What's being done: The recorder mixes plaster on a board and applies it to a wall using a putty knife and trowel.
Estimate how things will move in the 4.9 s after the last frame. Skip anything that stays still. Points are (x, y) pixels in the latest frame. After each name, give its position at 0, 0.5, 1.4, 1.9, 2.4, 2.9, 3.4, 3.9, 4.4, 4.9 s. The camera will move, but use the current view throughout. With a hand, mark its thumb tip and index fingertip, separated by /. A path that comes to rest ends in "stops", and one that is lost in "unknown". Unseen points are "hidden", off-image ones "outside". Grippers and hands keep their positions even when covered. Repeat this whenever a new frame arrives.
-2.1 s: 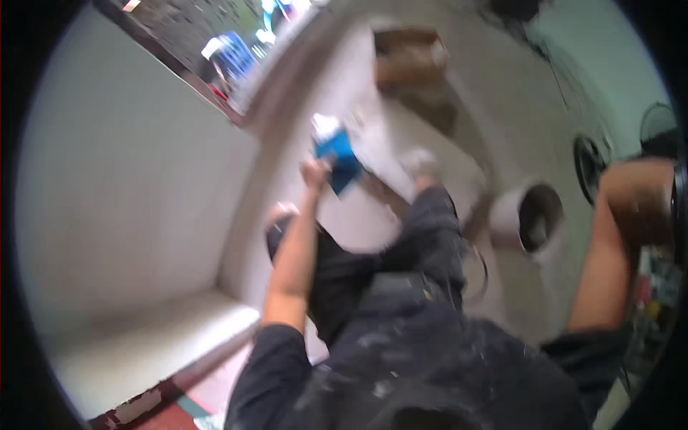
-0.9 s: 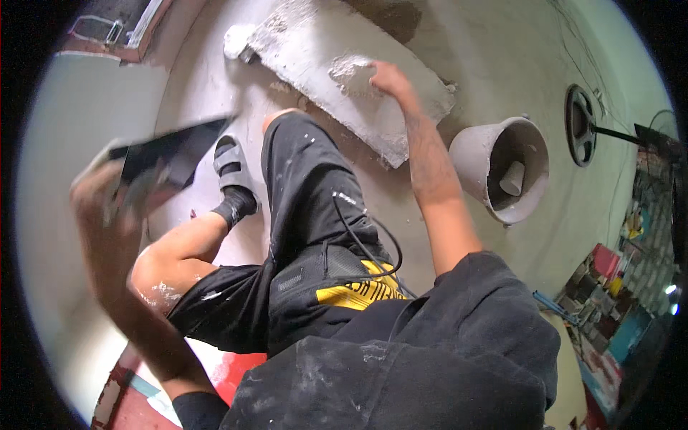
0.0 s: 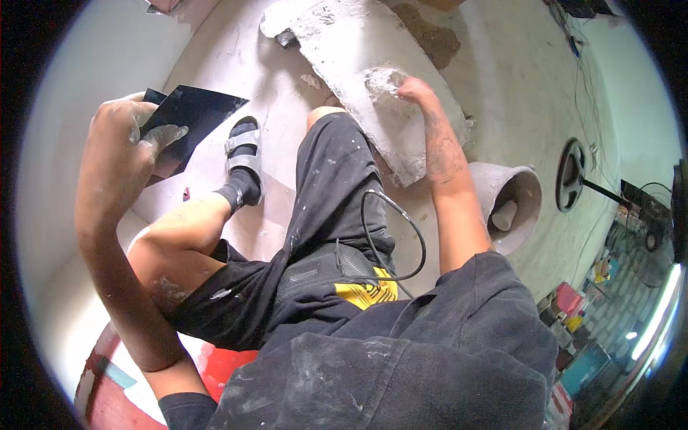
large dark blue scraper blade: (193, 120) (210, 121) (229, 131) (231, 128) (229, 125) (230, 127) (232, 97) (236, 70) (223, 114) (219, 130)
small dark blue scraper blade: (155, 99) (176, 93) (195, 104) (198, 103) (196, 104) (199, 103) (213, 105) (225, 107) hidden hidden
small white plastic cup: (504, 215) (504, 215) (504, 215) (504, 215) (504, 215) (504, 215) (494, 203) (487, 194) (496, 191) (529, 163)
left hand: (169, 129)/(166, 127) (188, 129)/(183, 125) (199, 146)/(198, 135) (194, 141)/(189, 133) (193, 140)/(192, 127) (204, 140)/(199, 127) (221, 82)/(216, 74) (217, 69)/(212, 60) (203, 118)/(201, 111) (200, 134)/(197, 127)
right hand: (407, 98)/(403, 91) (405, 97)/(402, 87) (405, 102)/(402, 95) (406, 100)/(405, 94) (407, 98)/(403, 89) (407, 99)/(404, 87) (492, 171)/(497, 168) (489, 197)/(498, 190) (501, 198)/(504, 197) (542, 170)/(546, 167)

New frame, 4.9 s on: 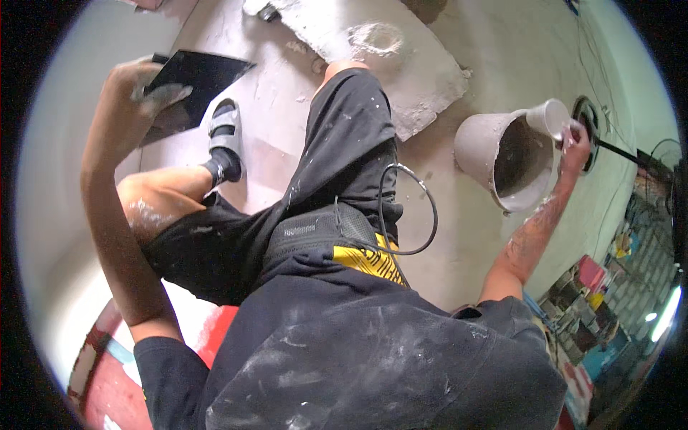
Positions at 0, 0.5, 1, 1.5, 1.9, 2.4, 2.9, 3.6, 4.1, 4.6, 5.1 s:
large dark blue scraper blade: (200, 82) (201, 76) (188, 89) (189, 91) (191, 89) (195, 88) (208, 71) (174, 3) outside (462, 22) outside
small dark blue scraper blade: hidden hidden hidden hidden hidden hidden hidden (189, 51) (412, 3) (432, 12) (451, 22)
small white plastic cup: (548, 118) (425, 34) (406, 42) (404, 42) (407, 41) (407, 41) (443, 40) (522, 140) stops
plaster-coated bucket: (505, 158) (505, 158) (505, 158) (505, 158) (505, 158) (505, 158) (505, 158) (505, 158) (523, 155) (523, 156) (515, 161)
left hand: (180, 86)/(178, 81) (186, 91)/(191, 79) (175, 106)/(166, 105) (172, 110)/(166, 109) (174, 107)/(167, 109) (177, 107)/(170, 107) (182, 79)/(180, 68) (136, 20)/(139, 10) outside (461, 13)/(449, 12) outside
right hand: (563, 127)/(566, 125) (449, 32)/(453, 25) (429, 32)/(428, 25) (422, 29)/(421, 24) (423, 28)/(421, 22) (421, 27)/(419, 22) (462, 35)/(463, 29) (517, 188)/(522, 194) (514, 184)/(512, 197) (517, 199)/(517, 209) (516, 194)/(517, 204)

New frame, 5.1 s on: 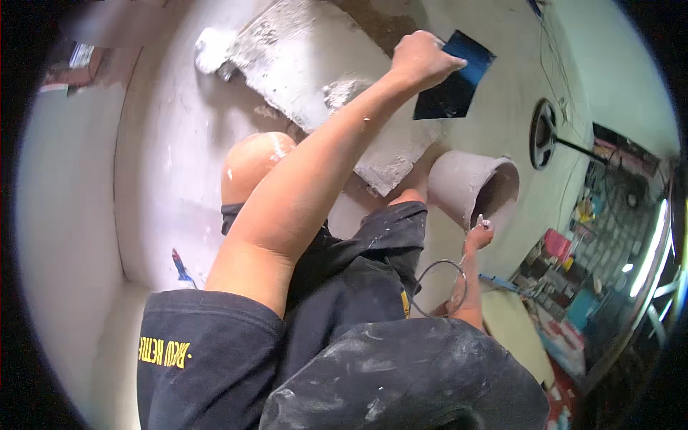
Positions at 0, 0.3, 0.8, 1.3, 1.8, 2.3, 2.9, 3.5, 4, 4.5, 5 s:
large dark blue scraper blade: (460, 71) (468, 68) (449, 113) (463, 89) (375, 19) hidden hidden hidden hidden hidden (418, 37)
small dark blue scraper blade: (439, 103) (440, 105) (441, 126) (441, 145) (403, 127) (399, 127) (384, 97) (371, 91) (375, 93) (365, 93) (364, 96)
left hand: (464, 68)/(433, 58) (462, 62)/(429, 56) (467, 104)/(451, 99) (461, 81)/(446, 77) outside outside outside outside outside outside outside
right hand: (477, 216)/(479, 223) (486, 176)/(491, 172) (478, 160)/(464, 113) (454, 158)/(452, 122) (402, 140)/(405, 123) (398, 137)/(401, 121) (392, 106)/(389, 94) (383, 99)/(381, 93) (385, 101)/(381, 91) (381, 101)/(375, 92) (377, 99)/(365, 91)

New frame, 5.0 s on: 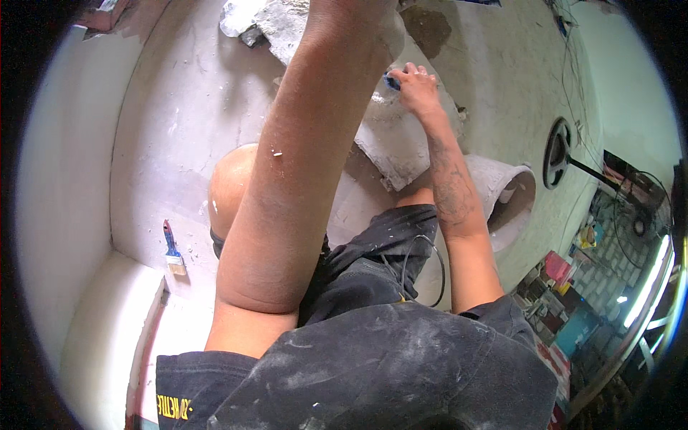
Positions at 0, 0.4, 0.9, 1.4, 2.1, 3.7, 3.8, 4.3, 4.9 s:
large dark blue scraper blade: (473, 2) (467, 2) (473, 5) (464, 4) (453, 3) outside outside outside outside
small dark blue scraper blade: (392, 83) (398, 87) (391, 92) (403, 84) (390, 91) (401, 81) (399, 81) (406, 78) (402, 84)
right hand: (406, 88)/(394, 78) (409, 91)/(397, 82) (406, 94)/(391, 85) (422, 88)/(414, 79) (410, 94)/(404, 88) (418, 81)/(412, 78) (418, 79)/(410, 76) (424, 80)/(417, 76) (418, 96)/(412, 87)

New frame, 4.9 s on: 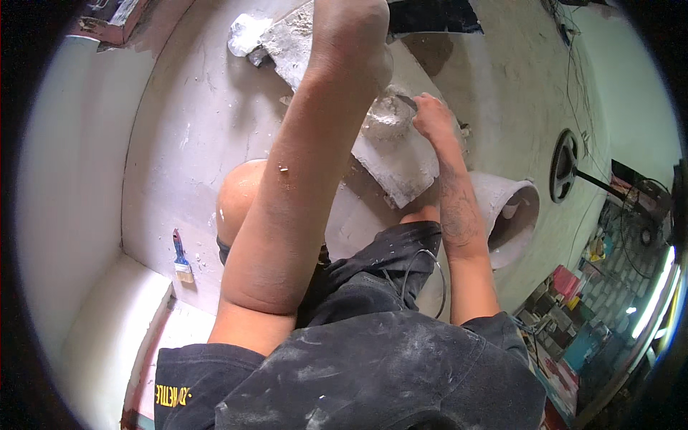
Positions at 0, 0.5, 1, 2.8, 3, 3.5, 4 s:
left hand: outside outside outside (417, 16)/outside (403, 12)/outside (415, 13)/outside outside
right hand: (422, 114)/(416, 106) (413, 111)/(411, 107) (413, 110)/(404, 97) (420, 111)/(415, 101) (418, 112)/(414, 103) (413, 110)/(408, 98) (421, 110)/(412, 95)

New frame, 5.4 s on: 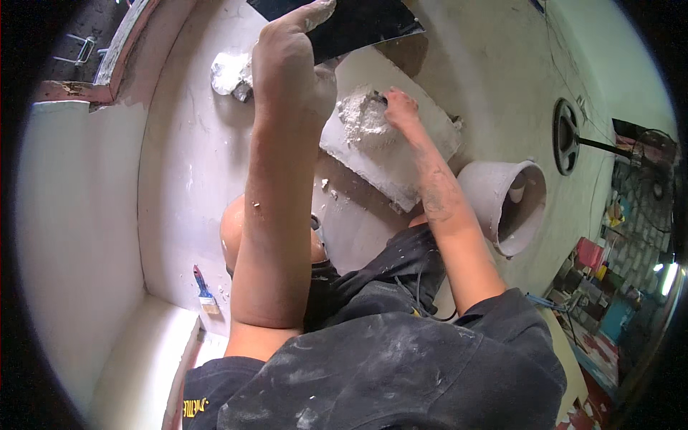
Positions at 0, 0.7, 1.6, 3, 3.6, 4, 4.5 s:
large dark blue scraper blade: (360, 21) (348, 20) (349, 63) (338, 117) (335, 113) (351, 103) (356, 99)
small dark blue scraper blade: (381, 100) (370, 97) (397, 84) (340, 86) (336, 80) (347, 68) hidden
small white plastic cup: (516, 193) (516, 193) (516, 193) (507, 184) (503, 181) (543, 185) (423, 130)
left hand: (341, 26)/(340, 11) (315, 13)/(321, 6) (343, 55)/(342, 23) (339, 108)/(322, 101) (338, 100)/(322, 93) (346, 91)/(329, 87) (346, 88)/(335, 83)
right hand: (392, 108)/(384, 97) (382, 101)/(373, 94) (406, 89)/(404, 85) (514, 192)/(517, 183) (513, 195)/(513, 187) (547, 204)/(551, 202) (430, 143)/(439, 139)

